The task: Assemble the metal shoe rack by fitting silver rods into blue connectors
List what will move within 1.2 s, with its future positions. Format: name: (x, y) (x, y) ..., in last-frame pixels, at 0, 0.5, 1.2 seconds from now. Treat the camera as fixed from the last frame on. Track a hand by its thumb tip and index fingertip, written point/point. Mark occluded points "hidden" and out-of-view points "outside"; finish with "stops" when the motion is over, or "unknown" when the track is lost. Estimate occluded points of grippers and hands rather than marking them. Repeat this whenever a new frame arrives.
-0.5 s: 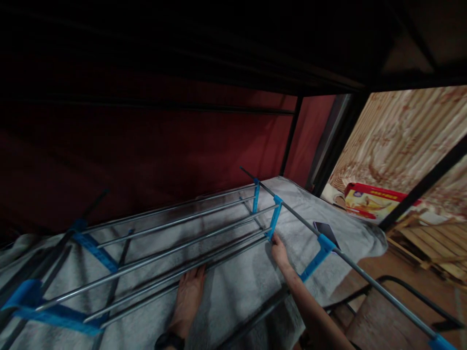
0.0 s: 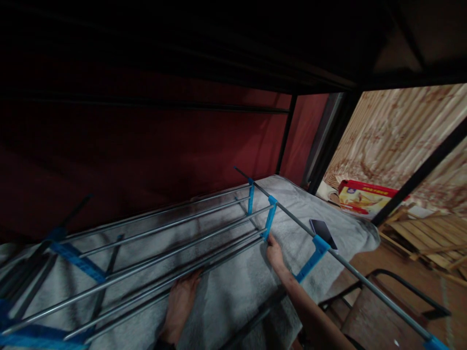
silver metal rod: (191, 280) (194, 280) (203, 279)
left hand: (196, 280)/(203, 272) (198, 286)/(207, 273) (78, 347)/(66, 340)

